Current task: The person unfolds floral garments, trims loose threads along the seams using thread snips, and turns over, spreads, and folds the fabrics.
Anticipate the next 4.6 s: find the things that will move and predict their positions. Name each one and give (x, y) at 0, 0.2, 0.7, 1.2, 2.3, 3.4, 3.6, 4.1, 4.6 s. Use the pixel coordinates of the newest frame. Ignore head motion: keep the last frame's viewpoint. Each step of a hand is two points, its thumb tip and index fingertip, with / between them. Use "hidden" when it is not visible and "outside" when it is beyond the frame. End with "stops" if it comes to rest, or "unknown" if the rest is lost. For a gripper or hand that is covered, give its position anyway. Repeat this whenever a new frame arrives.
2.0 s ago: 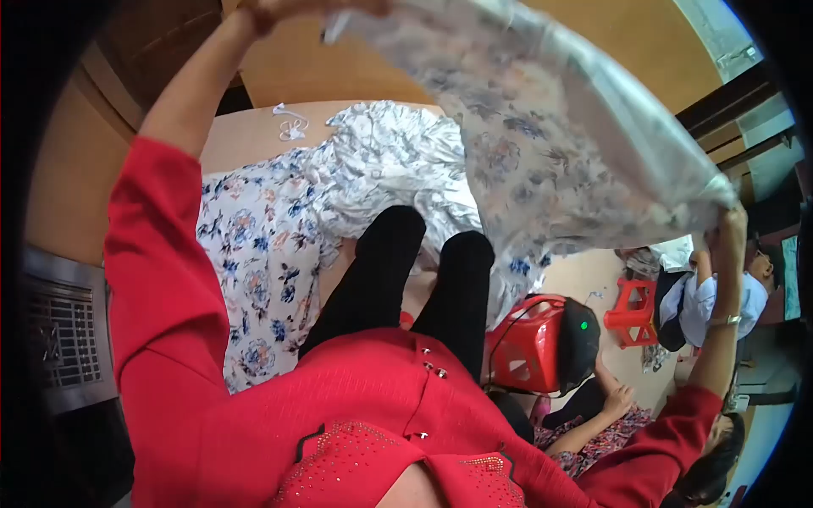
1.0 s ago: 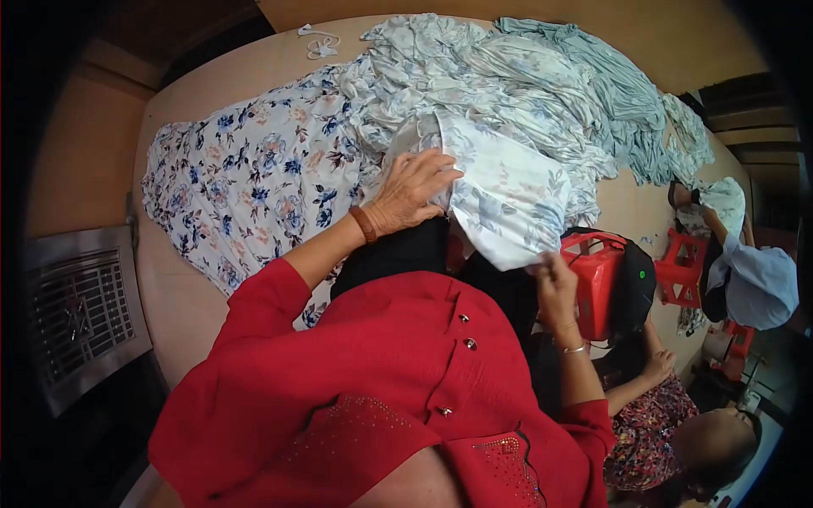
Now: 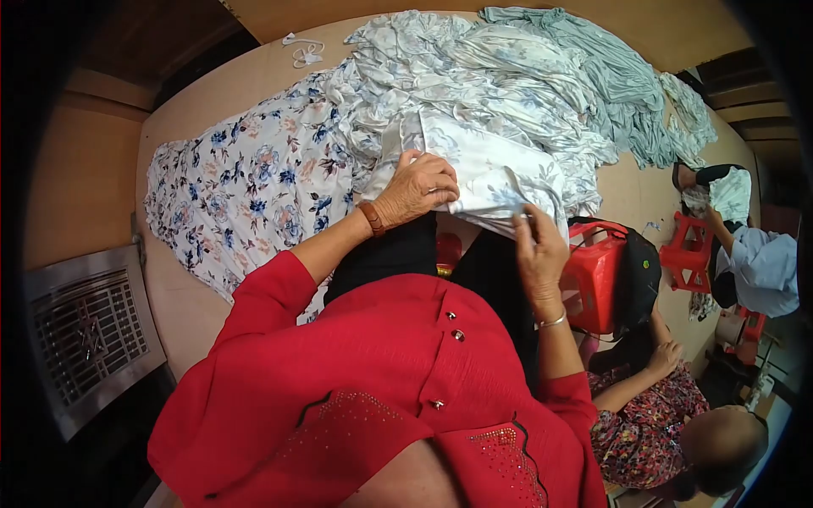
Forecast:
white garment with pale floral print: (489, 171) (488, 172) (484, 168) (465, 172) (457, 199) (441, 186) (455, 188) (451, 186) (447, 190)
small metal thread snips: hidden (490, 214) (462, 198) hidden (542, 273) hidden hidden hidden (453, 262)
left hand: (451, 201)/(452, 195) (451, 187)/(446, 186) (451, 181)/(444, 185) (353, 133)/(362, 134) (365, 261)/(360, 257) (333, 187)/(337, 185) (332, 171)/(340, 173) (390, 243)/(380, 229) (422, 269)/(443, 247)
right hand: (520, 218)/(530, 209) (485, 218)/(496, 208) (465, 202)/(471, 202) (524, 207)/(549, 184) (520, 277)/(527, 260) (539, 239)/(543, 240) (548, 242)/(552, 249) (540, 239)/(547, 241) (444, 256)/(436, 236)

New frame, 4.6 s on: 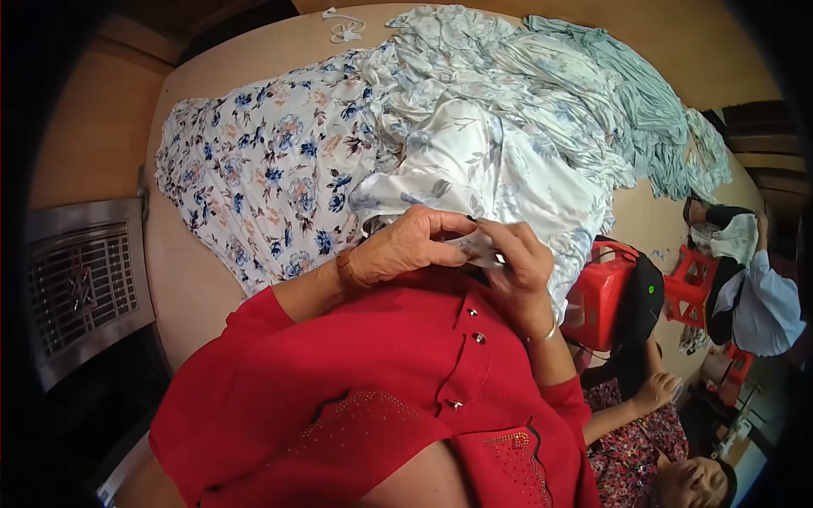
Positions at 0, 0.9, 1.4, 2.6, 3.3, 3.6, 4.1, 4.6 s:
white garment with pale floral print: (502, 184) (513, 186) (513, 190) (501, 207) (504, 206) (503, 201) (478, 212) (487, 208)
small metal thread snips: (497, 257) (497, 230) (496, 228) (561, 301) (555, 289) (549, 289) (542, 292) (536, 295)
left hand: (467, 259)/(488, 240) (477, 227)/(479, 228) (478, 232)/(478, 233) (300, 140)/(300, 128) (315, 173)/(322, 165) (324, 167)/(328, 168) (337, 262)/(335, 265) (411, 114)/(409, 110)
right hand: (486, 249)/(486, 228) (499, 243)/(502, 232) (500, 239)/(500, 230) (541, 295)/(557, 284) (548, 294)/(557, 283) (542, 292)/(551, 279) (535, 302)/(539, 299) (523, 303)/(523, 305)

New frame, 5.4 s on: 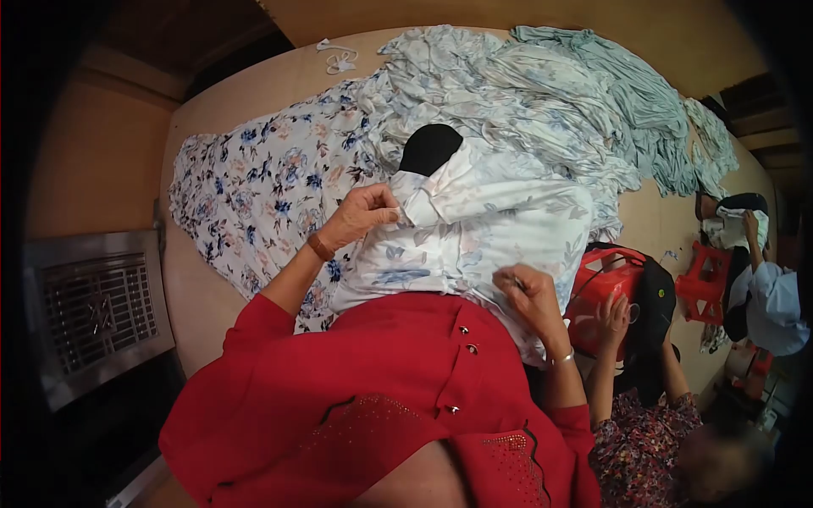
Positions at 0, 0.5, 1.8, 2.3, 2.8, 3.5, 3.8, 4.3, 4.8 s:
white garment with pale floral print: (470, 235) (459, 241) (480, 230) (470, 225) (471, 216) (467, 223) (476, 221) (476, 235) (510, 259)
small metal thread snips: (517, 282) (477, 171) hidden (516, 264) (464, 206) (446, 241) (462, 234) hidden hidden
left hand: (396, 213)/(394, 210) (403, 203)/(404, 201) (414, 212)/(412, 196) (407, 237)/(407, 226) (426, 247)/(423, 237) (432, 246)/(431, 239) (428, 245)/(427, 238) (248, 189)/(246, 179) (453, 278)/(472, 269)
right hand: (501, 284)/(501, 277) (468, 177)/(464, 164) (555, 267)/(557, 248) (516, 271)/(513, 254) (432, 232)/(431, 222) (452, 250)/(454, 236) (460, 248)/(465, 236) (541, 282)/(542, 267) (490, 294)/(490, 277)

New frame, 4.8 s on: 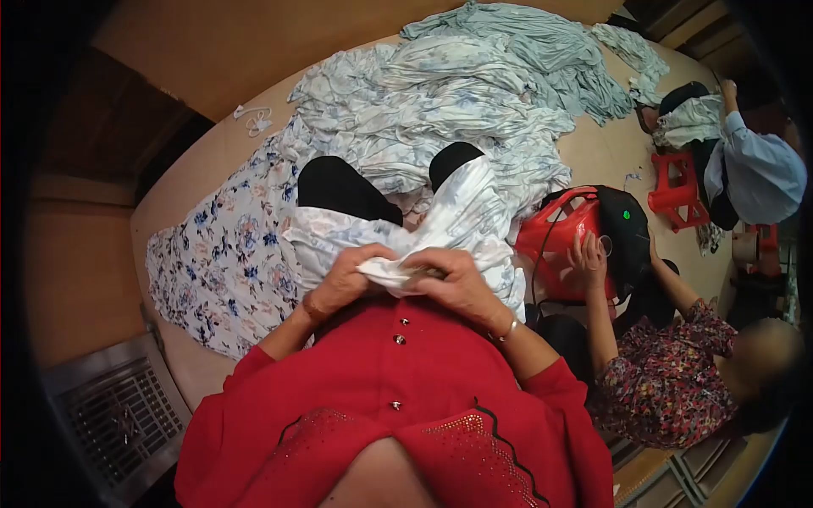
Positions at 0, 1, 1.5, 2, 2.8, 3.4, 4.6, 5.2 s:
white garment with pale floral print: (426, 241) (451, 204) (429, 222) (433, 220) (409, 230) (371, 225) (376, 235) (412, 222)
small metal thread snips: hidden hidden hidden hidden hidden hidden (398, 173) (482, 167)
left hand: (384, 278)/(397, 264) (325, 167)/(377, 158) (394, 173)/(398, 171) (394, 159)/(391, 158) (277, 183)/(295, 190) (298, 199)/(302, 202) (383, 177)/(378, 180) (408, 201)/(415, 212)
right hand: (414, 279)/(409, 264) (489, 308)/(478, 298) (530, 310)/(517, 301) (534, 272)/(525, 249) (523, 222)/(518, 220) (430, 218)/(427, 200) (379, 195)/(381, 174) (464, 178)/(473, 185)

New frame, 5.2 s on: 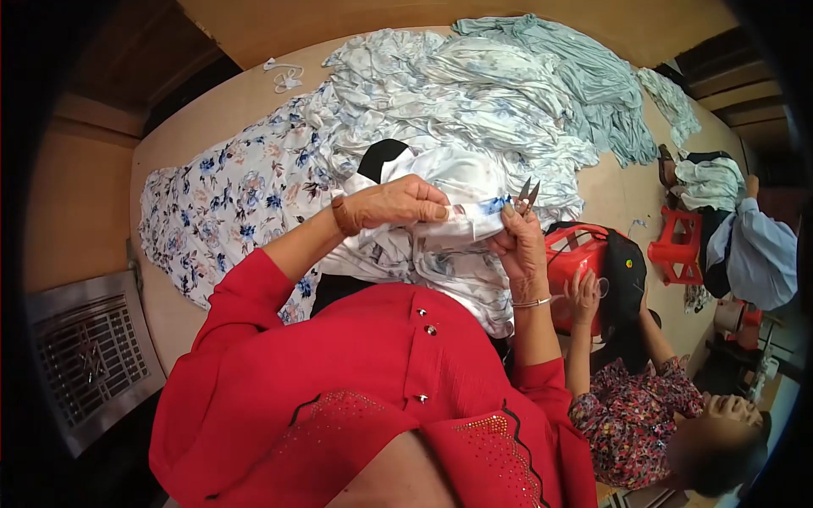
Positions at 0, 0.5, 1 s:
white garment with pale floral print: (445, 235) (475, 242) (479, 244)
small metal thread snips: (525, 199) (554, 245) (541, 237)
left hand: (448, 216)/(449, 226) (484, 226)/(492, 234) (479, 222)/(487, 229)
right hand: (506, 206)/(511, 213) (522, 241)/(535, 225) (536, 246)/(536, 229)

